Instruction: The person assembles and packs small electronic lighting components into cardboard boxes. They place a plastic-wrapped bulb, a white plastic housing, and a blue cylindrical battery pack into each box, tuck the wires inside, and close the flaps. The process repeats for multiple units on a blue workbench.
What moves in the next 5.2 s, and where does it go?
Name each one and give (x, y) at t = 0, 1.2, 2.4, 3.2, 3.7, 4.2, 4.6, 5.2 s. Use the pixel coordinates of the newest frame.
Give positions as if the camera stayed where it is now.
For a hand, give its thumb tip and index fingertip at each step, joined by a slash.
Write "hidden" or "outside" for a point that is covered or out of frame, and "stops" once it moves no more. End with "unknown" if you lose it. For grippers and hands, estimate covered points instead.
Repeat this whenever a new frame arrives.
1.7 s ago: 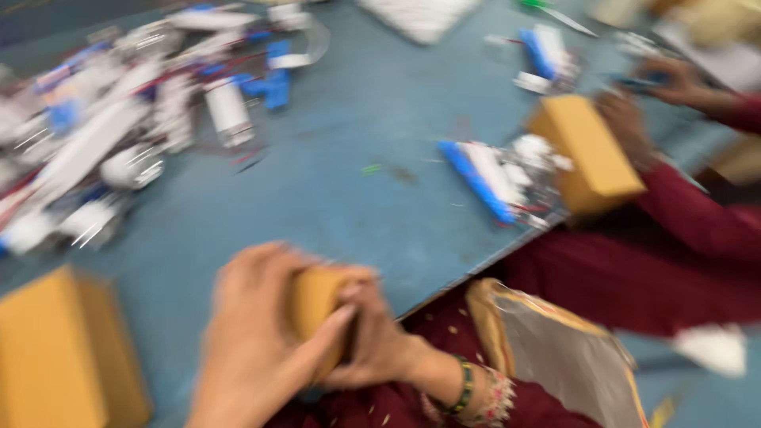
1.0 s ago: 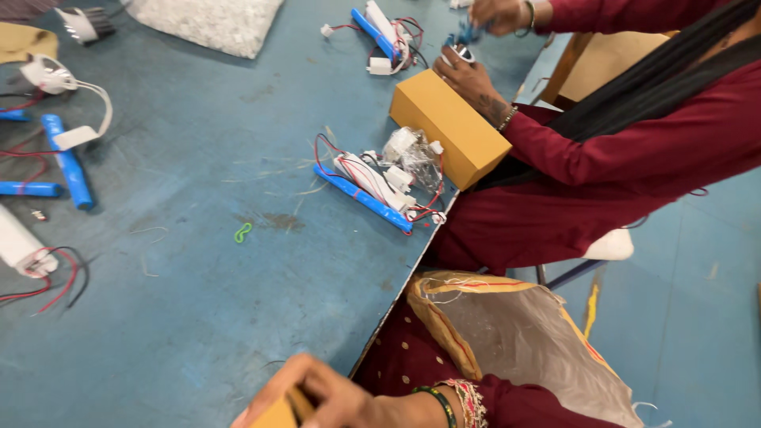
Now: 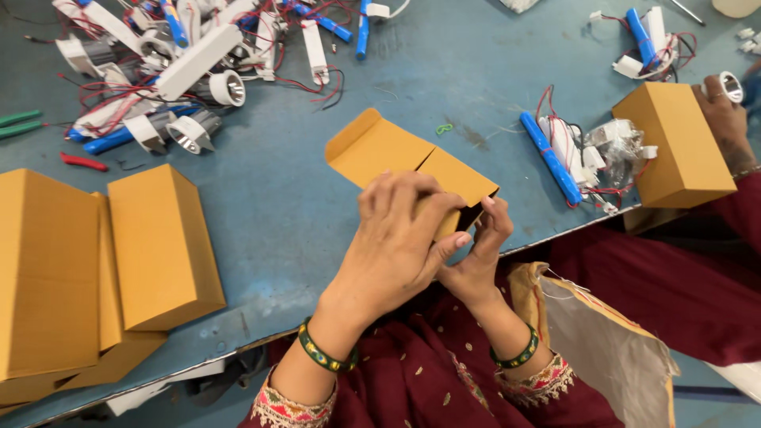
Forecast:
brown cardboard box: (440, 190) (453, 272) (368, 195) (361, 198) (404, 191) (439, 213) (423, 200) (432, 221)
plastic-wrapped bulb: (616, 149) (616, 149) (616, 149) (661, 60) (599, 23) (443, 211) hidden hidden
left hand: (464, 237)/(456, 200) (433, 365)/(385, 325) (344, 243)/(288, 213) (354, 252)/(298, 217) (401, 247)/(347, 210) (453, 250)/(422, 211) (455, 242)/(417, 205) (455, 264)/(437, 219)
right hand: (424, 239)/(487, 202) (578, 253)/(553, 208) (583, 142)/(615, 120) (697, 57)/(670, 41) (628, 58)/(601, 1) (450, 226)/(445, 192) (431, 224)/(419, 210) (428, 221)/(414, 222)

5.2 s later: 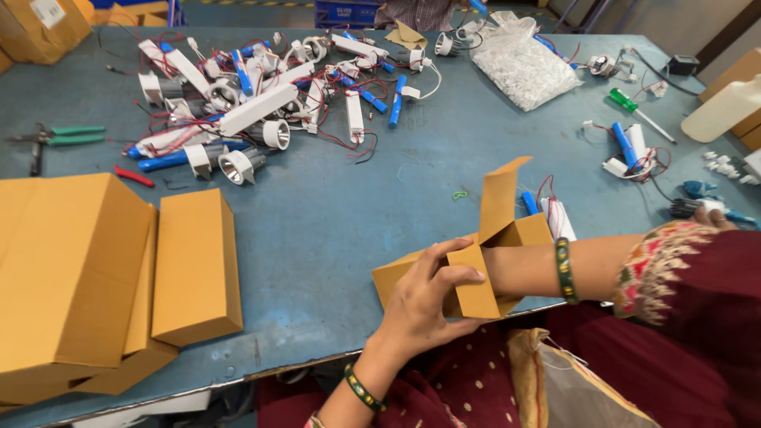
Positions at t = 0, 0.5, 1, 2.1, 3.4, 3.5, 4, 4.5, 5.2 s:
brown cardboard box: (470, 273) (438, 233) (422, 239) stops
blue cylindrical battery pack: (530, 204) (530, 204) (530, 204) (561, 201) (529, 265) (537, 264) (593, 274) (596, 253) (522, 287)
white plastic housing with wires: (558, 219) (558, 219) (558, 219) (547, 199) (499, 254) (495, 251) (477, 230) (501, 258) (487, 266)
left hand: (481, 319)/(473, 272) (439, 292)/(410, 241) (400, 285)/(358, 225) (452, 402)/(454, 377) (522, 257)/(522, 218) (513, 253)/(507, 218) (481, 216)/(470, 186) (529, 240)/(529, 211) (516, 234)/(508, 218)
right hand: (445, 278)/(428, 278) (405, 280)/(391, 275) (598, 244)/(595, 213) (542, 195)/(546, 192) (499, 271)/(493, 243) (513, 273)/(504, 232) (641, 251)/(616, 234) (573, 244)/(568, 206) (496, 284)/(494, 239)

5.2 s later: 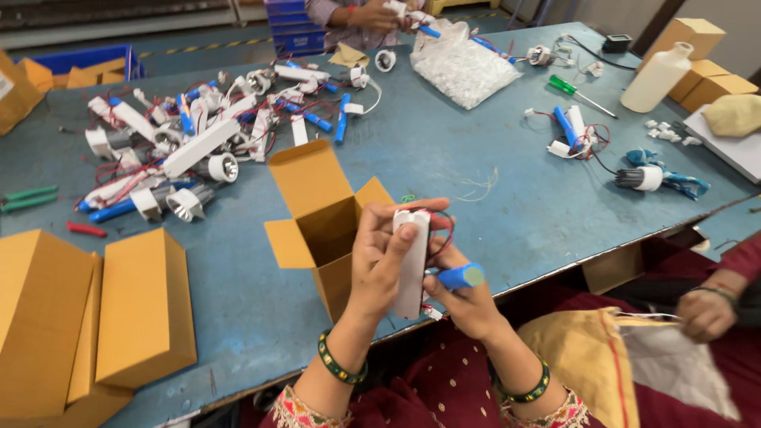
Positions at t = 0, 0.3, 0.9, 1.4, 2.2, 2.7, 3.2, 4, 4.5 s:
blue cylindrical battery pack: (458, 278) (506, 265) (457, 274) (461, 265) (428, 289) (406, 297) (408, 294) (405, 306) (377, 280)
white plastic housing with wires: (410, 262) (414, 265) (414, 288) (433, 265) (416, 269) (412, 281) (413, 277) (420, 289) (391, 269)
left hand: (410, 226)/(409, 213) (417, 239)/(411, 222) (418, 267)/(401, 247) (442, 263)/(422, 240) (422, 279)/(406, 258) (439, 300)/(408, 259) (438, 294)/(414, 253) (427, 300)/(411, 250) (368, 255)/(350, 215)
right hand: (424, 278)/(422, 235) (506, 244)/(503, 219) (429, 268)/(423, 263) (434, 321)/(466, 222) (429, 312)/(442, 263) (419, 321)/(439, 261) (390, 347)/(409, 250) (394, 366)/(431, 279) (399, 331)/(411, 260)

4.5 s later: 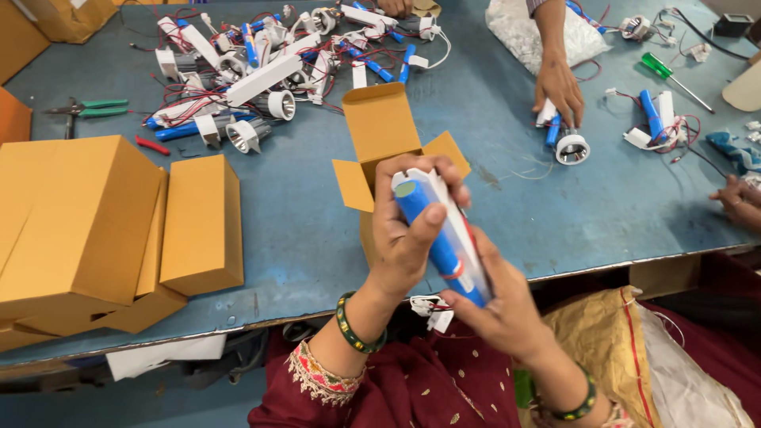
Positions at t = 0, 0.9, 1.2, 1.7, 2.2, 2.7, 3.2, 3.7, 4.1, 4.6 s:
brown cardboard box: (378, 184) (420, 256) (415, 259) (409, 247) (414, 235) (410, 228) (404, 217) (406, 215) stops
blue cylindrical battery pack: (438, 240) (482, 273) (418, 258) (417, 254) (416, 250) (416, 247) (401, 236) (396, 231) (386, 223) (386, 200)
white plastic housing with wires: (454, 232) (478, 254) (419, 247) (411, 243) (404, 240) (398, 236) (392, 227) (388, 218) (385, 202) (391, 192)
left hand: (444, 211)/(426, 168) (401, 293)/(383, 227) (393, 295)/(380, 228) (415, 293)/(379, 219) (414, 270)/(380, 209) (416, 270)/(382, 212) (412, 265)/(383, 209) (411, 267)/(381, 205) (412, 264)/(386, 209) (413, 257)/(384, 200)
right hand: (445, 295)/(469, 226) (558, 313)/(494, 235) (499, 272)/(442, 233) (417, 272)/(424, 267) (413, 258)/(413, 249) (405, 254)/(397, 233) (403, 239)/(402, 228) (402, 231)/(403, 213) (389, 216)/(391, 201) (416, 209)/(413, 190)

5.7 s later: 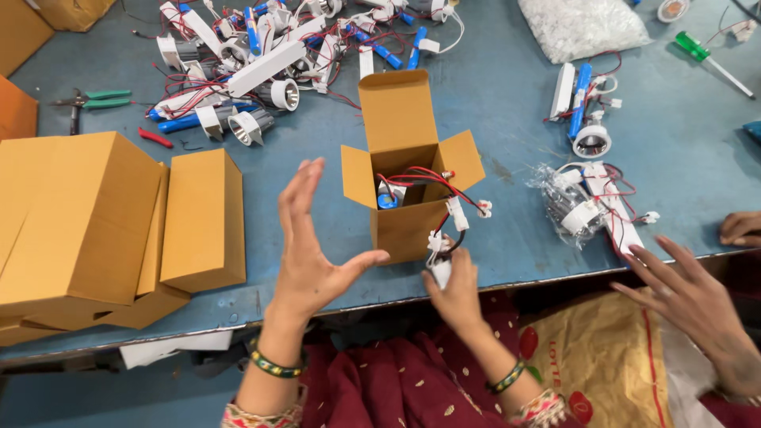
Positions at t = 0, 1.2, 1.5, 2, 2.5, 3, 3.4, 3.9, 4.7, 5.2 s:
left hand: (387, 255)/(319, 165) (458, 150)/(465, 135) (414, 86)/(430, 91) (409, 80)/(391, 66) (430, 132)/(442, 105) (403, 149)/(437, 143) (417, 152)/(442, 141) (399, 173)/(445, 145) (443, 153)/(431, 128) (444, 195)/(449, 161)
right hand: (424, 274)/(447, 241) (552, 142)/(559, 125) (476, 125)/(477, 103) (388, 100)/(388, 76) (445, 170)/(474, 97) (451, 181)/(451, 131) (454, 176)/(448, 132) (430, 181)/(444, 128) (430, 204)/(439, 126) (429, 206)/(446, 131)

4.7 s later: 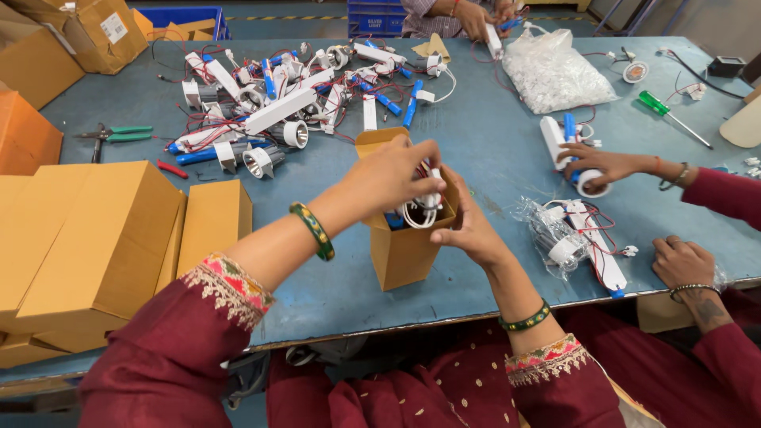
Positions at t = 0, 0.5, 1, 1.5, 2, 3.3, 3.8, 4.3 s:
left hand: (442, 188)/(431, 166) (443, 225)/(447, 195) (433, 212)/(440, 181) (441, 214)/(436, 202) (450, 264)/(433, 197) (418, 248)/(415, 219) (419, 236)/(425, 226) (323, 227)/(353, 214)
right hand: (430, 233)/(438, 165) (429, 235)/(444, 169) (425, 239)/(439, 174) (426, 241)/(444, 174) (426, 241)/(445, 174) (425, 239)/(448, 191) (427, 244)/(450, 182) (368, 239)/(364, 152)

